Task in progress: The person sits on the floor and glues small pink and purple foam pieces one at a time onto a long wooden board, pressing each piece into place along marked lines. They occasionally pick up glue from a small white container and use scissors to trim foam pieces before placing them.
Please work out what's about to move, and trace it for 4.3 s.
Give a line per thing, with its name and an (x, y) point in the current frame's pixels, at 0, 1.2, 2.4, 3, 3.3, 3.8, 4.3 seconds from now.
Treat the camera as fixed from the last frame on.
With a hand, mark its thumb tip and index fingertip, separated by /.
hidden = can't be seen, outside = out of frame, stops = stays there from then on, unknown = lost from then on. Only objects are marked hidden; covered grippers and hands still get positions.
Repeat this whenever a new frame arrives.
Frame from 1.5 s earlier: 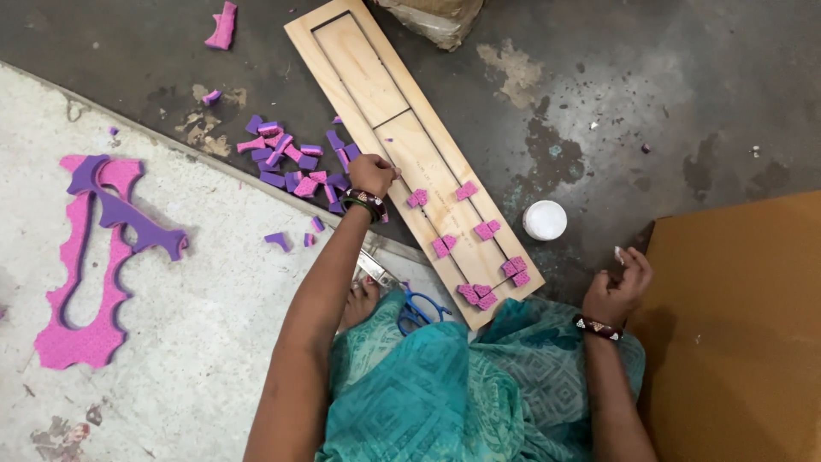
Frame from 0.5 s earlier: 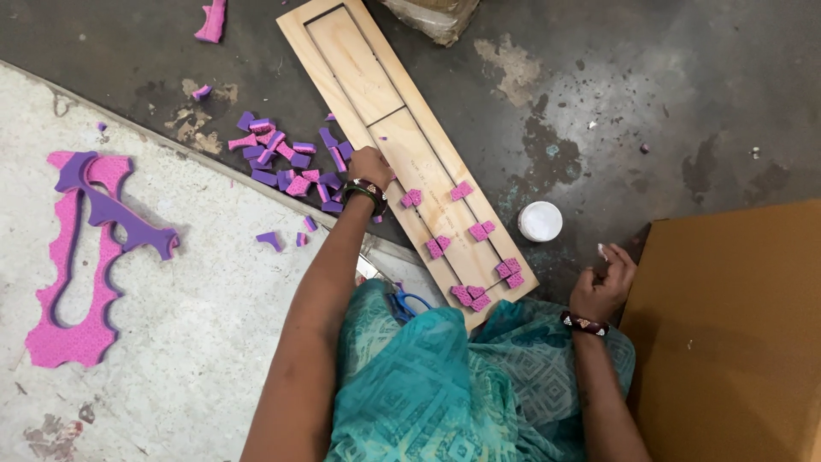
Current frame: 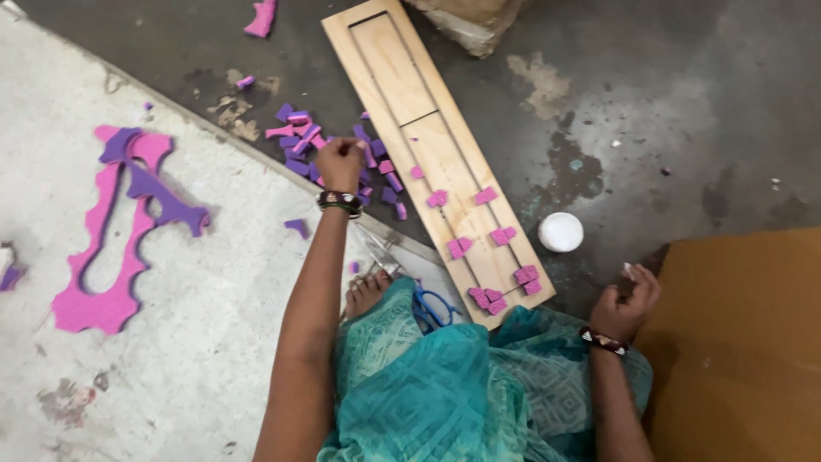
blue-handled scissors: (405, 281) (407, 284) (412, 276) (414, 277) (416, 267) (392, 252) (395, 251)
small pink and purple foam piece: hidden (380, 211) (357, 234) (366, 246) (338, 245) (348, 251) (382, 260)
left hand: (362, 140)/(361, 139) (366, 223)/(375, 205) (345, 234)/(353, 233) (358, 242)/(364, 243) (329, 247)/(338, 237) (340, 253)/(348, 242) (375, 264)/(384, 253)
right hand: (620, 288)/(628, 267) (433, 307)/(431, 276) (420, 326)/(444, 262) (422, 322)/(442, 264) (425, 301)/(438, 262) (412, 286)/(410, 252) (401, 290)/(381, 255)

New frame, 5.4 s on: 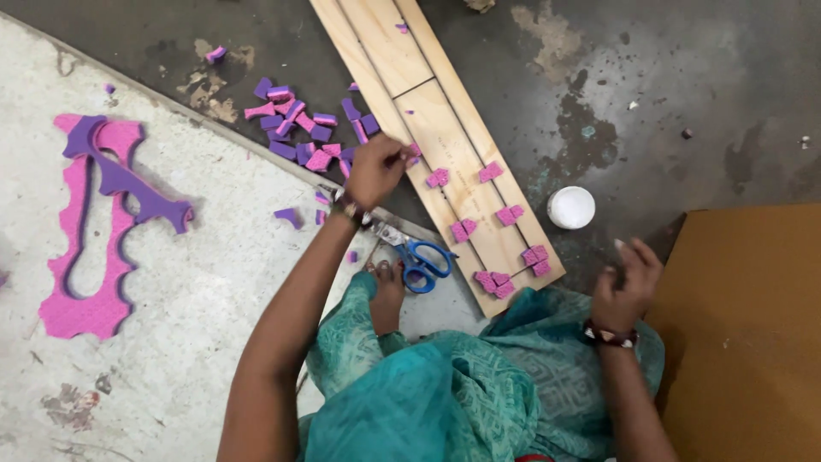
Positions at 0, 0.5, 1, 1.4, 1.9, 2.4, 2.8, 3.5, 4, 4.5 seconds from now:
small pink and purple foam piece: (353, 257) (353, 257) (353, 257) (353, 257) (353, 257) (353, 257) (353, 257) (353, 257) (351, 251) (359, 241)
left hand: (406, 159)/(407, 155) (414, 150)/(421, 154) (415, 141)/(417, 144) (422, 129)/(420, 132) (404, 140)/(403, 132) (416, 145)/(408, 141) (403, 125)/(400, 120) (309, 248)/(307, 243) (356, 257)/(357, 241) (358, 249)/(360, 229)
right hand: (612, 269)/(620, 242) (613, 268)/(624, 244) (615, 269)/(623, 245) (614, 267)/(623, 243) (616, 263)/(625, 238) (616, 261)/(623, 236) (620, 262)/(628, 237) (567, 232)/(574, 200) (568, 228)/(571, 205) (575, 236)/(582, 209)

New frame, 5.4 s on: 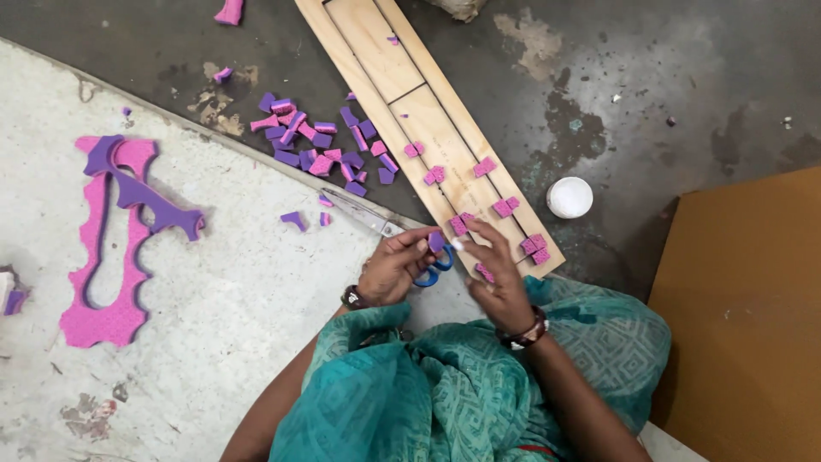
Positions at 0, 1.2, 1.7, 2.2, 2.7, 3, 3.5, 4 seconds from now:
small pink and purple foam piece: (436, 241) (445, 250) (442, 173) (448, 157) (454, 143) stops
left hand: (423, 243)/(436, 231) (431, 245)/(445, 238) (432, 176)/(438, 164) (451, 141)/(453, 138) (457, 146)/(450, 141) (462, 144)/(452, 138) (189, 109)/(190, 134) (227, 173)/(199, 98)
right hand: (471, 280)/(459, 244) (471, 270)/(453, 241) (633, 238)/(637, 219) (640, 240)/(645, 217) (635, 241)/(640, 218) (631, 231)/(637, 206) (651, 209)/(680, 181) (716, 104)/(742, 37)

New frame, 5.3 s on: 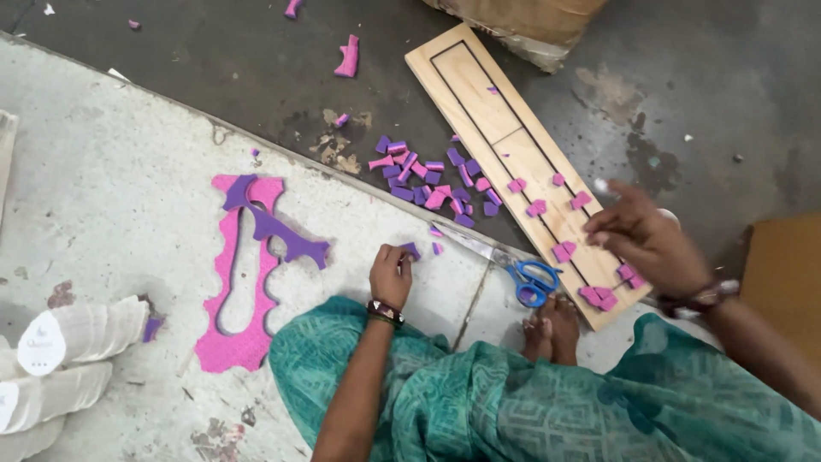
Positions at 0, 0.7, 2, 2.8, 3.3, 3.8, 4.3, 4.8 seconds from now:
blue-handled scissors: (503, 259) (503, 259) (502, 259) (513, 287) (501, 292) (493, 290) (491, 293) (503, 284)
small pink and purple foam piece: hidden hidden (423, 242) (429, 251) (455, 257) (461, 261) (458, 263) (444, 270)
left hand: (407, 259)/(407, 254) (442, 176)/(437, 170) (414, 249)/(419, 232) (419, 258)/(423, 247) (443, 268)/(446, 256) (449, 272)/(453, 262) (448, 273)/(450, 262) (438, 273)/(440, 259)
right hand: (600, 238)/(592, 222) (561, 275)/(568, 238) (528, 293)/(524, 253) (520, 338)/(542, 274) (516, 338)/(526, 273) (501, 340)/(514, 273) (507, 325)/(507, 278) (510, 316)/(528, 270)

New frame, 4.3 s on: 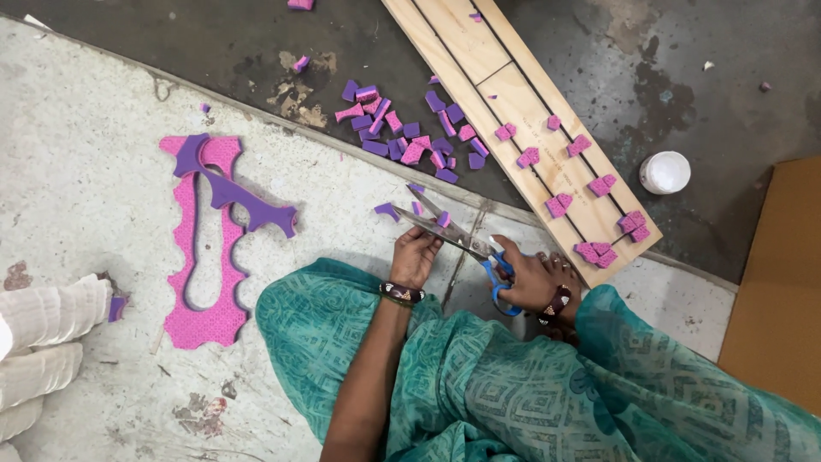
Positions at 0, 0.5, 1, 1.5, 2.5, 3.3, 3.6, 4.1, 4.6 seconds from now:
blue-handled scissors: (478, 252) (490, 242) (475, 229) (480, 233) stops
small pink and purple foam piece: (443, 221) (428, 229) (449, 237) (456, 243) (530, 147) (544, 128) (549, 122) (556, 118) (563, 114)
left hand: (432, 232)/(435, 220) (421, 232)/(423, 217) (441, 239)/(445, 227) (446, 244)/(453, 233) (514, 150)/(521, 141) (533, 117)/(538, 126) (539, 116)/(546, 126) (533, 124)/(540, 128) (395, 99)/(393, 97)
right hand: (495, 284)/(495, 235) (497, 276)/(516, 226) (490, 268)/(470, 231) (494, 264)/(464, 243) (590, 250)/(611, 209) (605, 290)/(622, 258) (605, 291)/(621, 259) (605, 287)/(621, 256) (517, 281)/(519, 237)

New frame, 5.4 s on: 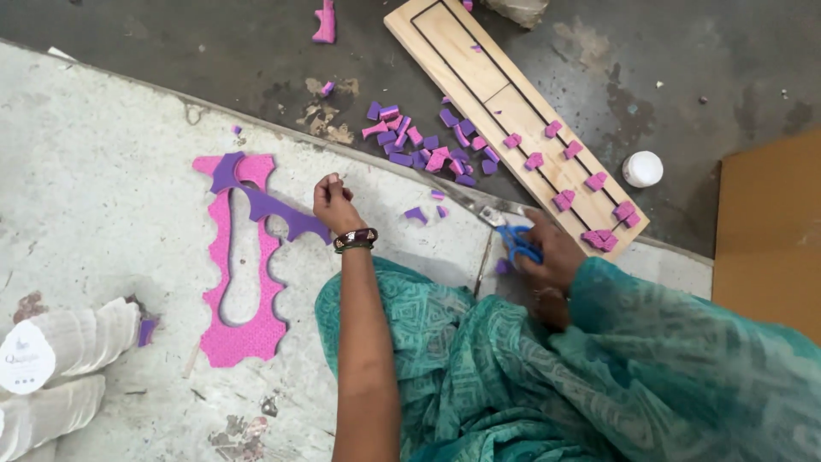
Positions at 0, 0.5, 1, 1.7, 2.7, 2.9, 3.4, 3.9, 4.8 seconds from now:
blue-handled scissors: (494, 219) (454, 247) (449, 239) (480, 233) (467, 222) (469, 222) (466, 228) (461, 227) (468, 223)
flared pink and purple foam piece: (436, 160) (436, 160) (438, 156) (403, 193) (442, 193) (445, 192) (437, 195) (436, 201) (421, 210)
left hand: (331, 172)/(335, 171) (377, 189)/(375, 186) (425, 176)/(428, 154) (405, 203)/(398, 191) (435, 205)/(435, 196) (437, 204)/(438, 198) (427, 210)/(424, 203) (425, 219)/(422, 212) (412, 219)/(415, 208)
right hand: (521, 259)/(525, 211) (490, 279)/(477, 241) (483, 264)/(456, 237) (497, 282)/(501, 219) (474, 272)/(484, 209) (468, 267)/(485, 208) (465, 264)/(481, 211) (462, 261)/(471, 220) (472, 259)/(491, 220)

